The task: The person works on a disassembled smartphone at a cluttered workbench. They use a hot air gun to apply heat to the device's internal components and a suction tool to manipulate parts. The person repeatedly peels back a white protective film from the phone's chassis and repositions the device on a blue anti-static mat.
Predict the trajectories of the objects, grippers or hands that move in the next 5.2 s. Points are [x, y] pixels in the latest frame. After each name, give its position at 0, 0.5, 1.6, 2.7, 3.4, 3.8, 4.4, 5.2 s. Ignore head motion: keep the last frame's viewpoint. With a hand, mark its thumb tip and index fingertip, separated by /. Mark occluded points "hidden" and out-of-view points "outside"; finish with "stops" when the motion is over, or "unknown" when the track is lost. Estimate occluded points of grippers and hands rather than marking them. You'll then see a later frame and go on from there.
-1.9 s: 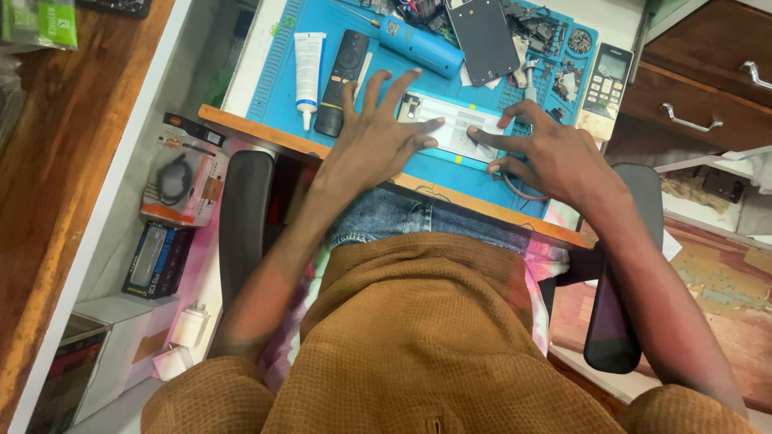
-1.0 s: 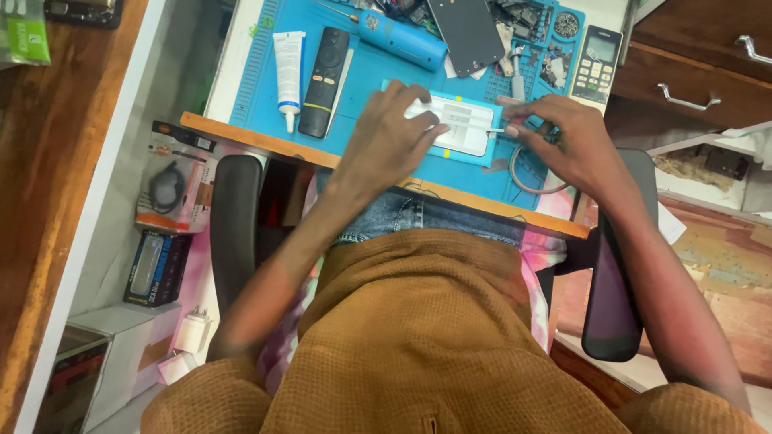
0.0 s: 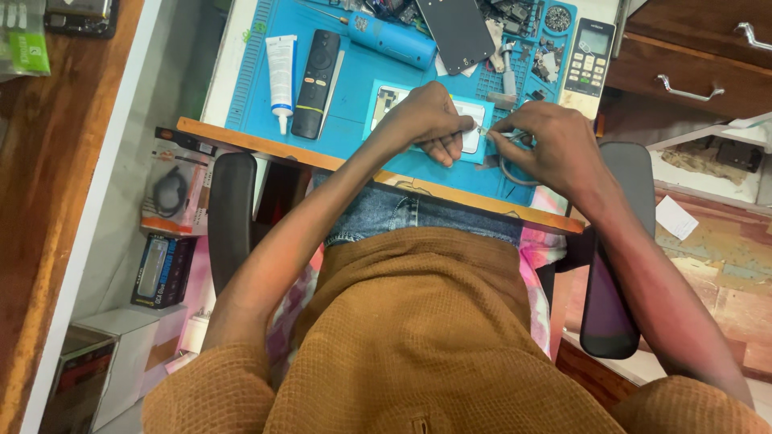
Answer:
white phone display panel: [432, 121] [430, 120] [417, 119] stops
thin gray tape roll: [526, 158] [534, 139] [466, 149] [446, 155] [441, 152] [441, 152] [441, 152] [450, 155]
left hand: [474, 124]/[456, 145] [478, 126]/[458, 148] [396, 109]/[388, 112] [385, 143]/[373, 121] [384, 143]/[383, 113] [377, 141]/[371, 118] [383, 149]/[383, 120] [381, 150]/[380, 121]
right hand: [494, 138]/[499, 128] [520, 113]/[524, 104] [443, 131]/[442, 119] [421, 127]/[426, 113] [411, 126]/[413, 113] [414, 129]/[416, 116] [412, 128]/[416, 115] [423, 129]/[423, 119]

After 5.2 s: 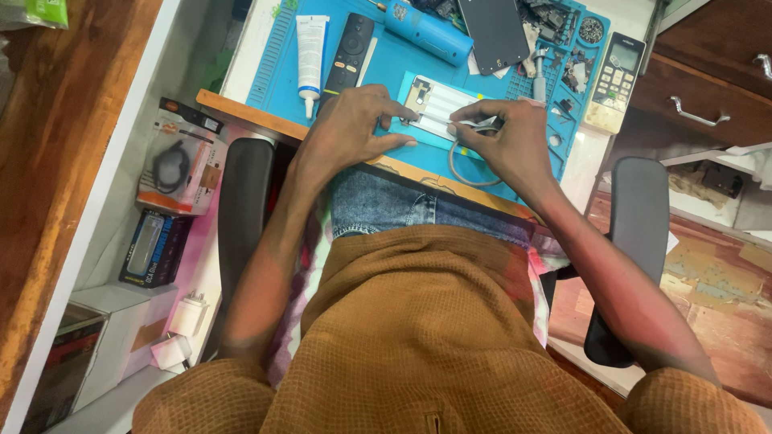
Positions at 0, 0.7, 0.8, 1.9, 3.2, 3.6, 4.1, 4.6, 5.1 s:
white phone display panel: [451, 112] [451, 112] [450, 112] [457, 117] [462, 115] [463, 114] [472, 116] stops
thin gray tape roll: [480, 157] [479, 157] [479, 156] [520, 165] [523, 173] [527, 173] [542, 177] stops
left hand: [410, 145]/[412, 115] [415, 143]/[415, 110] [413, 144]/[415, 111] [417, 143]/[414, 116] [421, 138]/[413, 114] [434, 152]/[441, 118] [457, 152]/[467, 133] [517, 150]/[489, 166] [513, 146]/[494, 161]
right hand: [456, 128]/[456, 118] [456, 129]/[456, 119] [456, 129]/[456, 118] [501, 153]/[489, 131] [508, 164]/[498, 143] [510, 166]/[498, 144] [524, 165]/[514, 147] [529, 151]/[532, 140] [530, 155]/[534, 145]

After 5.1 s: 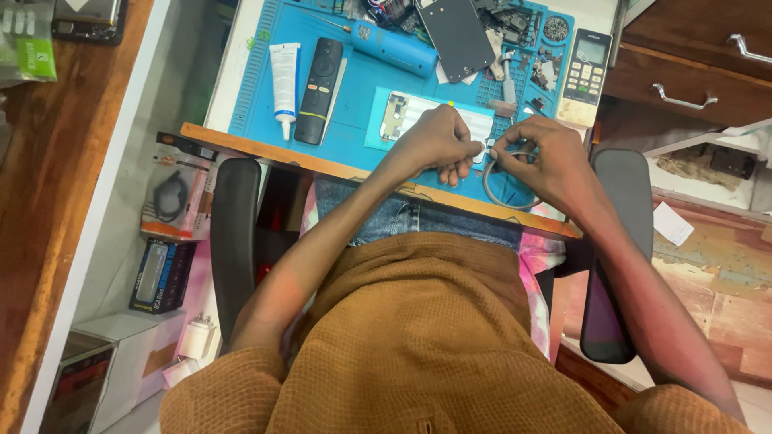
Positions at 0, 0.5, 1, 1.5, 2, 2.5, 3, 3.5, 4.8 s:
white phone display panel: [437, 124] [427, 127] [427, 127] [427, 127] [427, 127] [426, 147] [433, 154] stops
thin gray tape roll: [513, 178] [508, 166] [476, 179] [439, 164] [478, 134] [480, 151] [436, 128] stops
left hand: [481, 148]/[464, 164] [483, 145]/[467, 163] [453, 168]/[449, 168] [399, 169]/[403, 173] [381, 154]/[360, 140] [386, 147]/[386, 114] [382, 159]/[370, 121] [382, 157]/[375, 128] [375, 154]/[372, 137]
right hand: [497, 156]/[500, 146] [504, 153]/[504, 144] [465, 172]/[458, 158] [424, 164]/[416, 140] [454, 117]/[451, 109] [455, 134]/[457, 127] [401, 123]/[402, 116] [396, 119]/[397, 113] [396, 117]/[406, 106]

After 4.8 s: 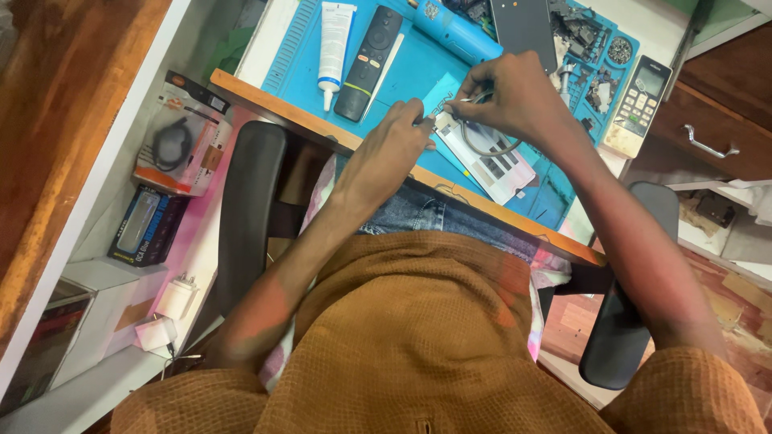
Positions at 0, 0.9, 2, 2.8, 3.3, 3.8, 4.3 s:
white phone display panel: [484, 154] [484, 155] [490, 155] [488, 158] [493, 160] [499, 161] [501, 159]
thin gray tape roll: [491, 127] [490, 129] [505, 116] [507, 118] [512, 124] [524, 120] [527, 114]
left hand: [427, 142]/[427, 124] [433, 138]/[435, 117] [441, 129]/[425, 121] [472, 101]/[467, 86] [481, 115]/[469, 100] [483, 105]/[484, 102] [484, 98]/[485, 97]
right hand: [455, 108]/[467, 98] [451, 111]/[469, 98] [473, 97]/[475, 85] [483, 98]/[487, 90] [483, 101]/[483, 94] [500, 102]/[500, 89] [496, 103]/[502, 85]

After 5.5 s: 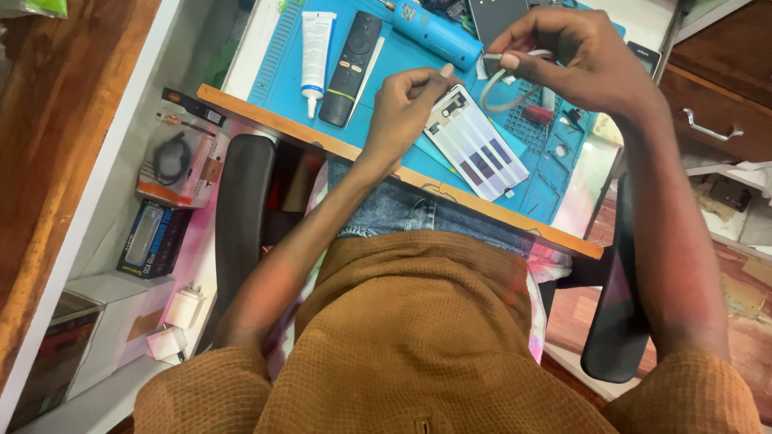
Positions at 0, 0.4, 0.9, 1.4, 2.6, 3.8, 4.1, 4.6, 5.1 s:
white phone display panel: [475, 143] [469, 149] [460, 148] [455, 146] [455, 146] [457, 145] [461, 144] [461, 134] [465, 134]
thin gray tape roll: [514, 83] [514, 89] [507, 97] [500, 105] [458, 100] hidden hidden hidden hidden
left hand: [452, 70]/[461, 86] [455, 92]/[450, 86] [432, 109]/[434, 92] [430, 60]/[430, 55] [431, 85]/[448, 60] [429, 173]/[457, 86] [434, 172]/[450, 99] [436, 166]/[443, 96] [442, 166]/[458, 96]
right hand: [505, 62]/[501, 55] [507, 66]/[493, 59] [502, 76]/[483, 67] [496, 85]/[477, 75] [456, 110]/[446, 35] unknown

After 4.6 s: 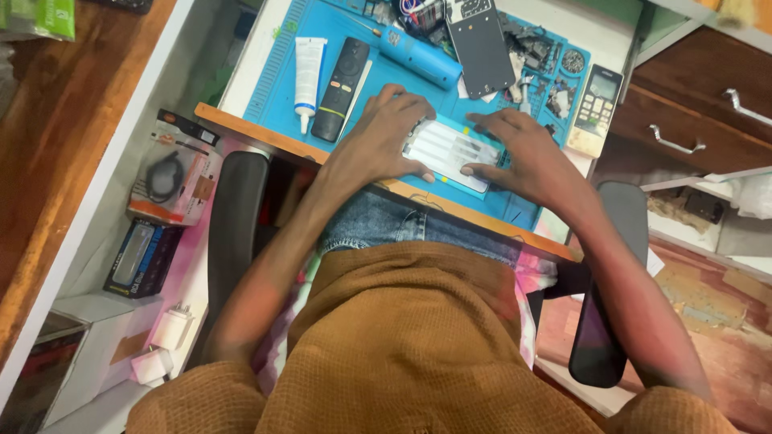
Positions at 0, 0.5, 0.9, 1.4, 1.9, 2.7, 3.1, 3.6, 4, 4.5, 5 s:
white phone display panel: [450, 153] [454, 154] [450, 154] [450, 154] [450, 154] [454, 151] [499, 120] [496, 126] [488, 127] [462, 148] [491, 170]
light blue card sleeve: [451, 154] [453, 151] [448, 152] [448, 152] [448, 152] [449, 147] [500, 105] [494, 113] [491, 108] [464, 122] [501, 144]
black phone chassis: [479, 41] [480, 34] [487, 34] [463, 81] [382, 92] [357, 78] [381, 104] [386, 141] [394, 143] [386, 136] [386, 136]
left hand: [427, 183]/[432, 117] [433, 184]/[446, 117] [419, 106]/[415, 82] [330, 28]/[422, 66] [357, 35]/[412, 41] [385, 79]/[357, 32] [398, 97]/[357, 28] [395, 118]/[379, 56] [404, 123]/[381, 88] [476, 154]/[481, 153] [474, 202]/[481, 102]
right hand: [467, 172]/[468, 116] [485, 84]/[521, 57] [515, 48]/[525, 51] [507, 39]/[511, 40] [429, 17]/outside [449, 180]/[473, 121] [519, 106]/[516, 98] [515, 112]/[507, 103] [514, 116]/[505, 97] [488, 141]/[517, 86] [481, 190]/[490, 177]

